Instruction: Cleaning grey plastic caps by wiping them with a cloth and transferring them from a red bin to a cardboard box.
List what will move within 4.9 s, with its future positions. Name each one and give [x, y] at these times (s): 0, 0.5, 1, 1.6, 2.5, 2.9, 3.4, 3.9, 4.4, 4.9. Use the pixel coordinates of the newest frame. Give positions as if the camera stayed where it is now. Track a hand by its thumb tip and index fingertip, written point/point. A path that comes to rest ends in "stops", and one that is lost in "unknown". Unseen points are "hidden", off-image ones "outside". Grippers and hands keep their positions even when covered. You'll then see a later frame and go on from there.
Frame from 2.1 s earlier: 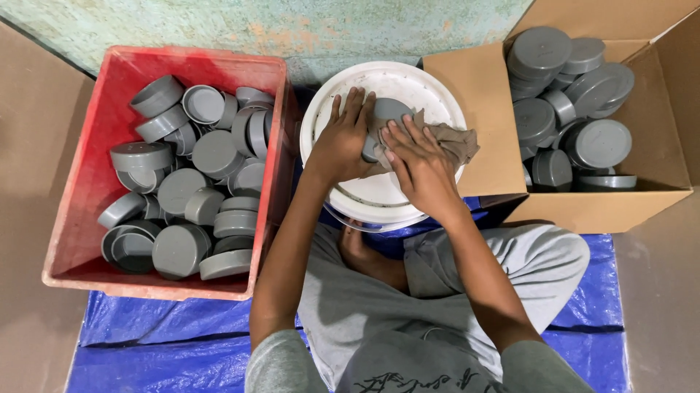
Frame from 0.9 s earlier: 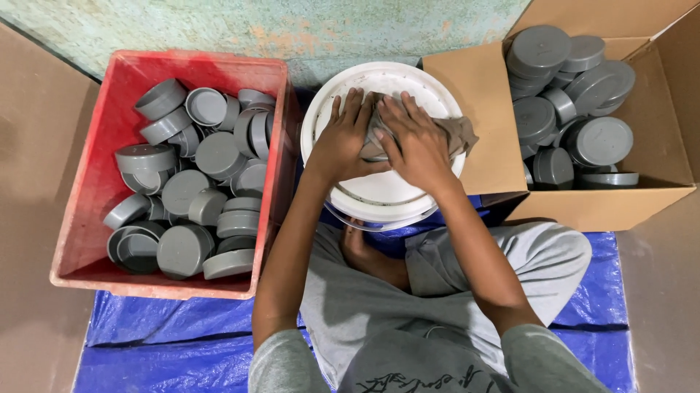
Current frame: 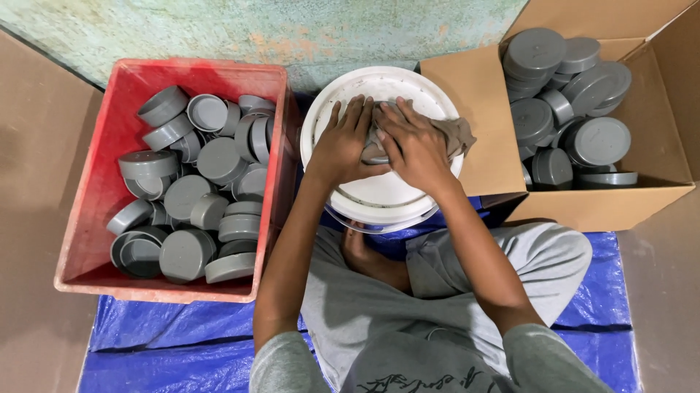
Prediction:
grey plastic cap: [384, 133] [384, 133] [385, 134] [387, 133] [384, 136] [383, 136] [375, 144] [373, 134] [377, 150] [380, 169]
brown wiping cloth: [431, 133] [433, 136] [435, 143] [450, 150] [447, 146] [452, 135] [431, 140] stops
left hand: [392, 169]/[375, 101] [394, 169]/[375, 100] [395, 173]/[373, 103] [388, 171]/[375, 103] [395, 174]/[371, 104] [392, 175]/[368, 107] [372, 189]/[354, 97] [371, 180]/[354, 92] [376, 187]/[355, 115] [364, 186]/[331, 124]
right hand: [380, 134]/[374, 119] [379, 134]/[377, 123] [381, 137]/[378, 115] [382, 154]/[377, 134] [385, 136]/[378, 119] [397, 114]/[398, 87] [371, 149]/[366, 103] [375, 181]/[380, 89] [373, 189]/[392, 118] [387, 184]/[387, 153]

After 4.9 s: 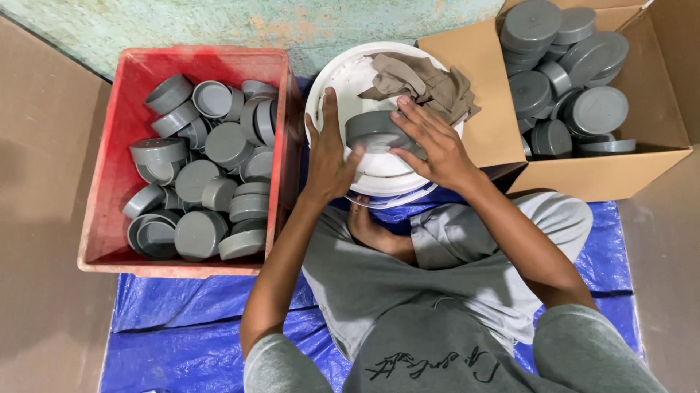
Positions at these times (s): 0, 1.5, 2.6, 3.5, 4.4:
grey plastic cap: [382, 132] [372, 130] [377, 112] [379, 103] [379, 105]
brown wiping cloth: [424, 85] [424, 85] [404, 95] [420, 105] [417, 90]
left hand: [368, 148]/[334, 92] [376, 173]/[347, 107] [395, 142]/[367, 73] [393, 144]/[364, 78] [399, 134]/[359, 72]
right hand: [390, 147]/[388, 114] [385, 167]/[392, 102] [394, 108]/[384, 93] [383, 131]/[390, 129] [393, 114]/[386, 94]

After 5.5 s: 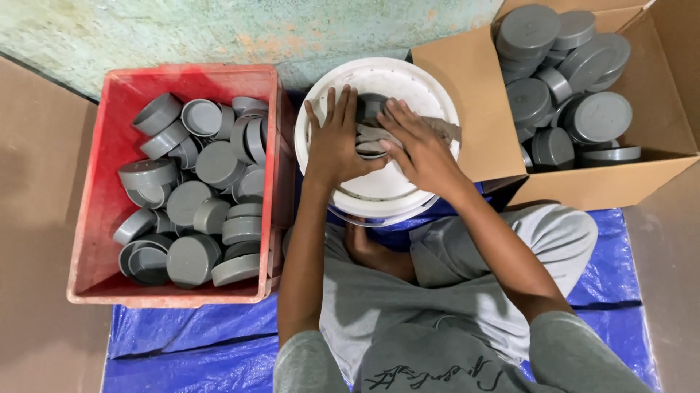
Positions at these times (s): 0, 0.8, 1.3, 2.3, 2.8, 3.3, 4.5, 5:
right hand: [382, 145]/[375, 117] [384, 130]/[375, 110] [383, 128]/[377, 101] [378, 138]/[373, 109] [376, 139]/[374, 107] [380, 137]/[380, 103] [386, 105]/[379, 80] [391, 109]/[386, 82]

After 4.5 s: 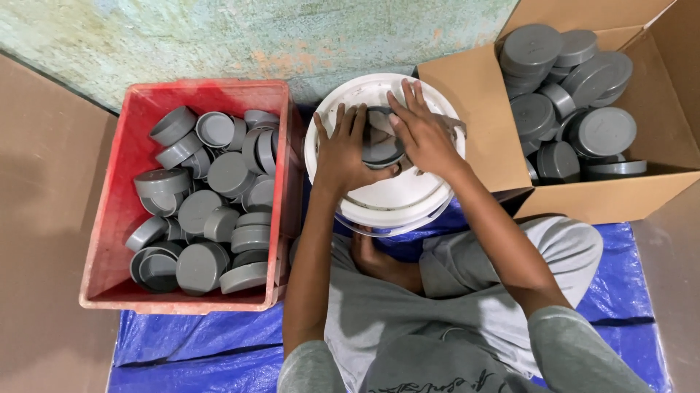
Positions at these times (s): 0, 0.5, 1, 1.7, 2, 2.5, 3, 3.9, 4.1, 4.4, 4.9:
brown wiping cloth: [416, 135] [418, 135] [419, 134] [415, 150] [414, 137] [411, 140] [412, 147] [406, 144] [406, 142] [406, 150] [404, 160]
right hand: [394, 119]/[387, 95] [399, 123]/[395, 98] [401, 122]/[397, 95] [384, 154]/[379, 125] [392, 132]/[386, 105] [386, 140]/[383, 114] [382, 149]/[380, 122] [383, 145]/[380, 117] [387, 136]/[383, 107] [383, 154]/[379, 126] [382, 159]/[379, 130]

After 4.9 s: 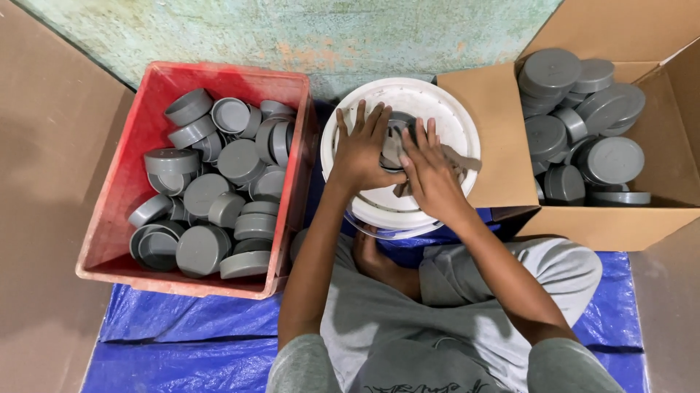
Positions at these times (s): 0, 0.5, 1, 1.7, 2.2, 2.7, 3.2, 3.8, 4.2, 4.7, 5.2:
grey plastic cap: [396, 142] [397, 142] [396, 141] [389, 150] [385, 150] [391, 132] [392, 136] [391, 148] [394, 159] [393, 154] [396, 141]
brown wiping cloth: [430, 160] [432, 161] [434, 158] [447, 132] [435, 126] [435, 126] [435, 126] [435, 126] [435, 126] [433, 129] [445, 133]
left hand: [409, 177]/[390, 109] [411, 175]/[390, 109] [407, 173]/[389, 108] [392, 198]/[376, 107] [379, 191]/[362, 104] [385, 169]/[367, 88] [378, 131]/[355, 89] [381, 130]/[355, 128] [399, 187]/[372, 138] [407, 195]/[385, 118] [416, 178]/[392, 108]
right hand: [403, 160]/[402, 131] [402, 161]/[403, 131] [407, 160]/[414, 124] [403, 155]/[404, 104] [408, 189]/[396, 103] [403, 174]/[403, 85] [405, 166]/[414, 97] [412, 132]/[413, 136] [412, 180]/[409, 139] [414, 132]/[417, 92] [403, 160]/[400, 144]

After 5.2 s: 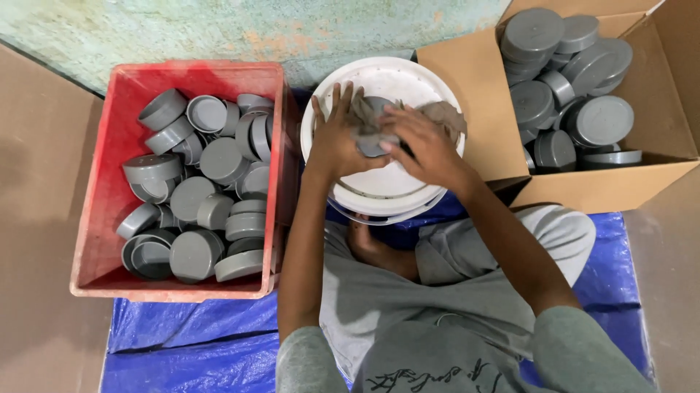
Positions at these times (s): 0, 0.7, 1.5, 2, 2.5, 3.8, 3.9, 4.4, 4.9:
brown wiping cloth: [413, 120] [396, 112] [401, 122] [397, 109] [396, 115] [406, 118] [407, 118] [418, 117] [421, 117]
left hand: [399, 163]/[367, 91] [388, 165]/[368, 95] [391, 164]/[365, 92] [394, 163]/[362, 91] [392, 161]/[359, 91] [387, 162]/[361, 87] [389, 160]/[359, 86] [387, 161]/[368, 115] [389, 157]/[360, 86]
right hand: [381, 147]/[377, 130] [373, 119]/[367, 95] [380, 131]/[371, 110] [385, 115]/[376, 88] [375, 131]/[369, 104] [380, 126]/[371, 99] [377, 127]/[370, 100] [376, 133]/[368, 108] [376, 140]/[367, 119]

